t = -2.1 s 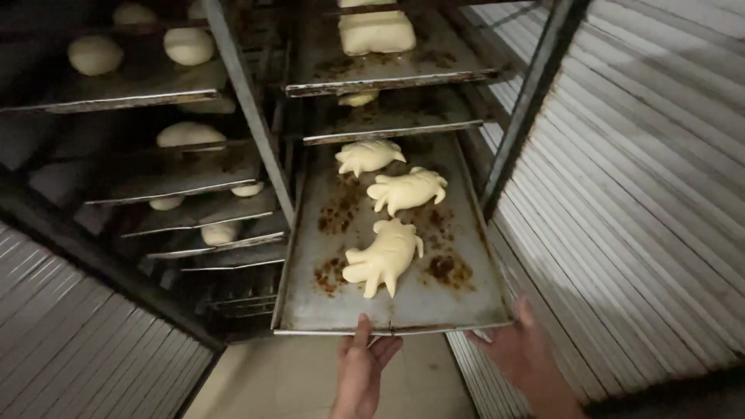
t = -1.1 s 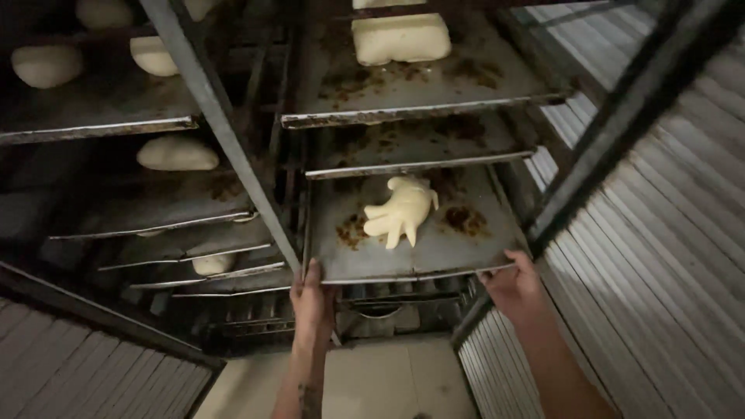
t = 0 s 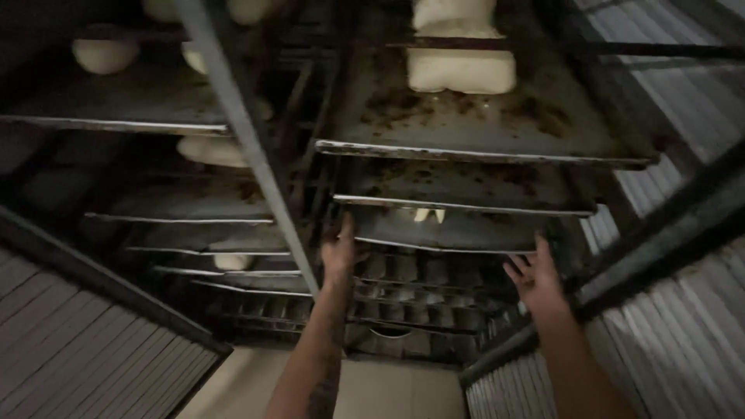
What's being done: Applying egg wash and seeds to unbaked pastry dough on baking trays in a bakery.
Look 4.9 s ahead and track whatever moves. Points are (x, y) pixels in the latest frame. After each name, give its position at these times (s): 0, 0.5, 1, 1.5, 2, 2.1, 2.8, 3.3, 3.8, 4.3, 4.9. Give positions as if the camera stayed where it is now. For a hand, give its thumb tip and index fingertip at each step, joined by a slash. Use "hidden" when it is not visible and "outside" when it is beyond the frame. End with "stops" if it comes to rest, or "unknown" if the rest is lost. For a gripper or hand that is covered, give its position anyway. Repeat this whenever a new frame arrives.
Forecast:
baking tray with crab-shaped dough: (445, 223) (355, 158) (355, 158) (355, 158) (355, 158) (355, 158) (355, 158) (355, 158) hidden hidden hidden
baking tray with four round dough balls: (140, 64) (140, 64) (140, 64) outside outside outside outside outside outside outside outside
left hand: (347, 213)/(338, 224) (343, 291)/(338, 250) (128, 193)/(107, 163) (99, 11)/(139, 45) (130, 42)/(147, 40) (121, 53)/(132, 56) outside outside outside unknown
right hand: (537, 238)/(526, 242) (357, 254)/(334, 254) (212, 158)/(184, 151) (229, 184)/(224, 171) (265, 200)/(256, 187) (257, 199)/(246, 187) (294, 300)/(266, 295) (150, 322)/(131, 338) outside outside outside

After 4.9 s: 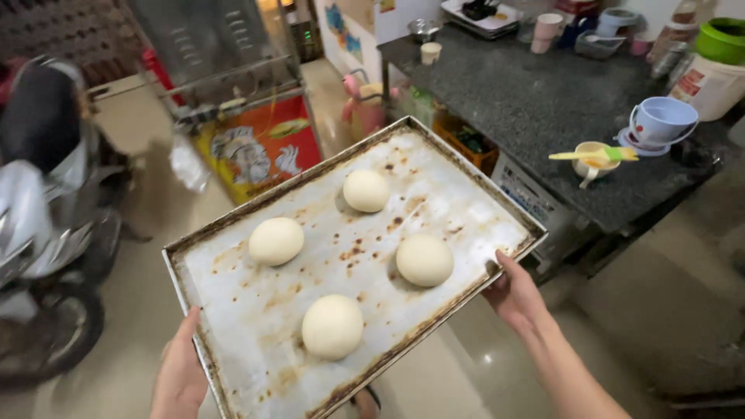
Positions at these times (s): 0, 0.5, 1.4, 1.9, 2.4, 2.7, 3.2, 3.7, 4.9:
baking tray with four round dough balls: (343, 258) (392, 157) (491, 109) (514, 124) (524, 87) stops
yellow and green pastry brush: (596, 155) (596, 155) (596, 155) (596, 155) (596, 155) (596, 155) (641, 128) outside outside
cream cup of egg wash: (594, 163) (594, 163) (594, 163) (594, 163) (594, 163) (594, 163) (639, 152) (631, 59) outside
left hand: (193, 316)/(213, 317) (282, 151)/(285, 166) (426, 71)/(425, 73) (461, 82)/(460, 82) (489, 29)/(490, 17) (584, 86)/(595, 79) (631, 172)/(630, 173) (638, 37)/(635, 48) (530, 7)/(532, 7)
right hand: (499, 256)/(488, 255) (507, 209)/(492, 217) (539, 180)/(526, 185) (528, 185)/(513, 185) (600, 168)/(574, 173) (636, 212)/(639, 239) (612, 224)/(600, 231) (610, 147)/(597, 157) (532, 71)/(525, 82)

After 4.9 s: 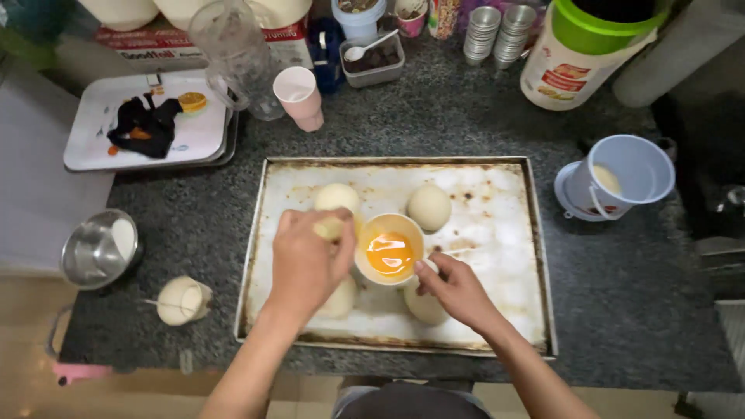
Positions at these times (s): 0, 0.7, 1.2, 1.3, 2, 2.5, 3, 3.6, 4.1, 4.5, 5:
yellow and green pastry brush: (335, 227) (271, 160) (285, 186) (360, 238) (349, 250) (355, 237) (353, 204) (364, 223) (361, 262) (346, 248) (339, 235)
cream cup of egg wash: (389, 249) (396, 212) (403, 214) (404, 215) (412, 220) (428, 220) (443, 219) (448, 219) (428, 219) (403, 215) (401, 219)
left hand: (347, 226)/(347, 220) (276, 158)/(276, 168) (295, 185)/(297, 190) (361, 224)/(356, 231) (352, 245)/(358, 237) (351, 238)/(359, 232) (347, 203)/(354, 194) (368, 235)/(364, 233) (359, 261)/(361, 257) (350, 246)/(348, 235) (339, 230)/(347, 226)
right hand: (417, 267)/(420, 286) (442, 253)/(434, 272) (450, 251)/(442, 271) (449, 249)/(441, 270) (456, 249)/(449, 269) (466, 249)/(458, 269) (476, 252)/(466, 271) (479, 251)/(469, 271) (465, 249)/(456, 268) (447, 244)/(439, 264) (448, 251)/(439, 274)

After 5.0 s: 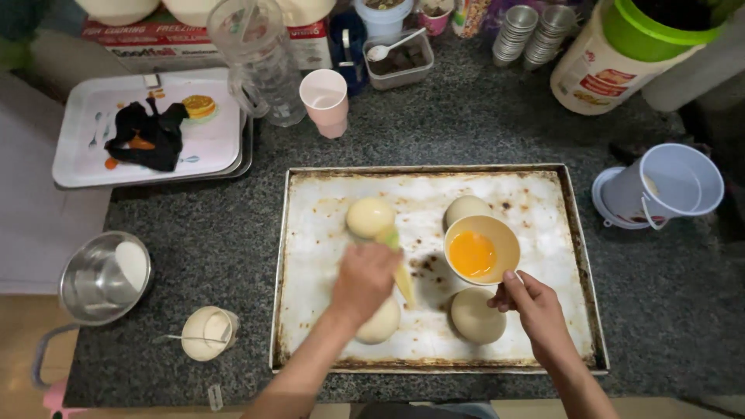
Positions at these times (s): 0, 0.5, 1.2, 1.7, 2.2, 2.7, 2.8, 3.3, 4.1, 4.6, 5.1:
yellow and green pastry brush: (397, 263) (381, 221) (516, 257) (528, 258) (511, 231) (418, 180) (391, 189) (429, 218) (492, 299) (473, 266) (493, 244)
cream cup of egg wash: (482, 250) (496, 260) (525, 280) (525, 288) (520, 266) (549, 266) (553, 266) (556, 262) (568, 263) (576, 265) (579, 268)
left hand: (394, 256)/(402, 252) (377, 227)/(384, 212) (539, 261)/(541, 255) (544, 268)/(526, 273) (539, 229)/(531, 221) (428, 178)/(427, 182) (398, 183)/(392, 196) (445, 213)/(441, 234) (489, 288)/(497, 285) (480, 265)/(487, 256) (486, 253)/(501, 239)
right hand: (510, 274)/(500, 298) (525, 286)/(515, 307) (559, 299)/(557, 319) (558, 309)/(562, 332) (552, 286)/(546, 307) (583, 293)/(570, 308) (586, 293)/(570, 304) (588, 288)/(576, 308) (600, 289)/(584, 307) (607, 292)/(592, 311) (610, 296)/(595, 314)

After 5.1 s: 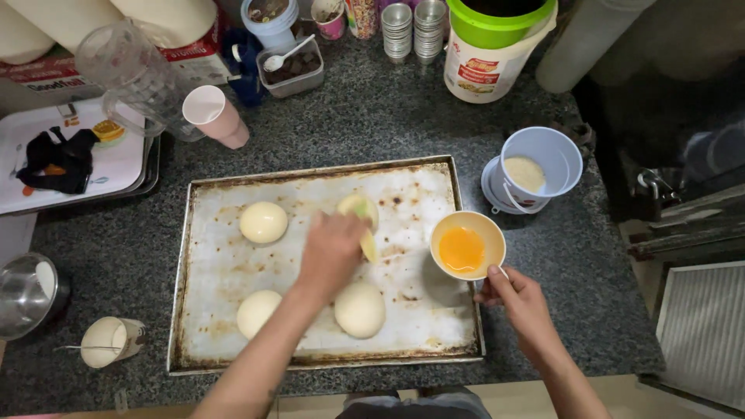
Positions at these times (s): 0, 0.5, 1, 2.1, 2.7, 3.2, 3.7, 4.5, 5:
yellow and green pastry brush: (365, 230) (390, 221) (405, 235) (388, 276) (329, 258) (320, 233) (328, 238) (302, 324) (128, 307)
cream cup of egg wash: (467, 246) (479, 247) (483, 247) (473, 240) (458, 241) (455, 247) (429, 266) (341, 313) (331, 305)
left hand: (363, 240)/(370, 225) (378, 215)/(384, 212) (401, 226)/(398, 224) (378, 273)/(381, 271) (346, 260)/(346, 249) (327, 225)/(326, 217) (348, 236)/(355, 230) (307, 318)/(295, 315) (136, 300)/(147, 296)
right hand: (493, 270)/(483, 289) (506, 272)/(493, 289) (509, 272)/(496, 288) (502, 265)/(490, 283) (488, 263)/(477, 282) (484, 268)/(476, 291) (460, 284)/(456, 302) (370, 323)/(381, 344) (362, 320)/(364, 338)

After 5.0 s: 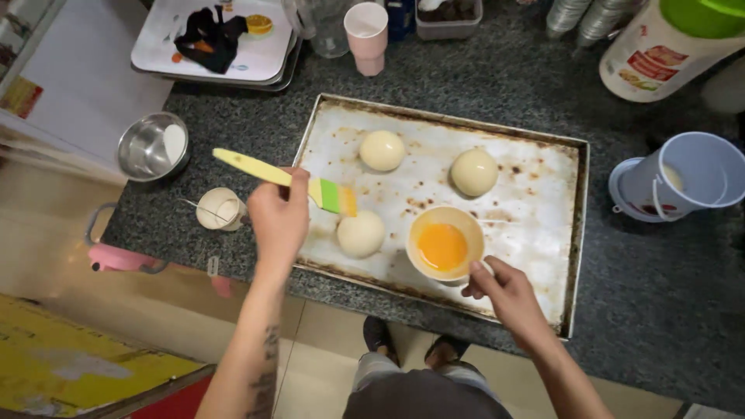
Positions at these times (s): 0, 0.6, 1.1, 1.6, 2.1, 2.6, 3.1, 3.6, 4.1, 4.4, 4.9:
yellow and green pastry brush: (289, 179) (302, 202) (384, 291) (308, 280) (335, 283) (373, 304) (372, 300) (386, 267) (398, 255) (390, 290) (394, 276)
cream cup of egg wash: (445, 244) (448, 244) (452, 238) (445, 239) (452, 251) (454, 257) (472, 254) (481, 254) (484, 255) (488, 252) (478, 248)
left hand: (299, 175)/(301, 177) (313, 197)/(317, 193) (382, 279)/(385, 268) (317, 269)/(323, 274) (342, 282)/(343, 272) (372, 296)/(378, 284) (364, 296)/(372, 288) (378, 260)/(381, 255) (397, 253)/(395, 250) (385, 286)/(382, 285) (389, 270)/(389, 270)
right hand: (475, 266)/(467, 284) (477, 268)/(469, 287) (481, 261)/(470, 278) (474, 260)/(465, 281) (482, 276)/(471, 297) (485, 282)/(474, 304) (502, 282)/(489, 299) (511, 280)/(499, 298) (514, 279)/(504, 300) (519, 276)/(511, 298) (509, 272)/(498, 291)

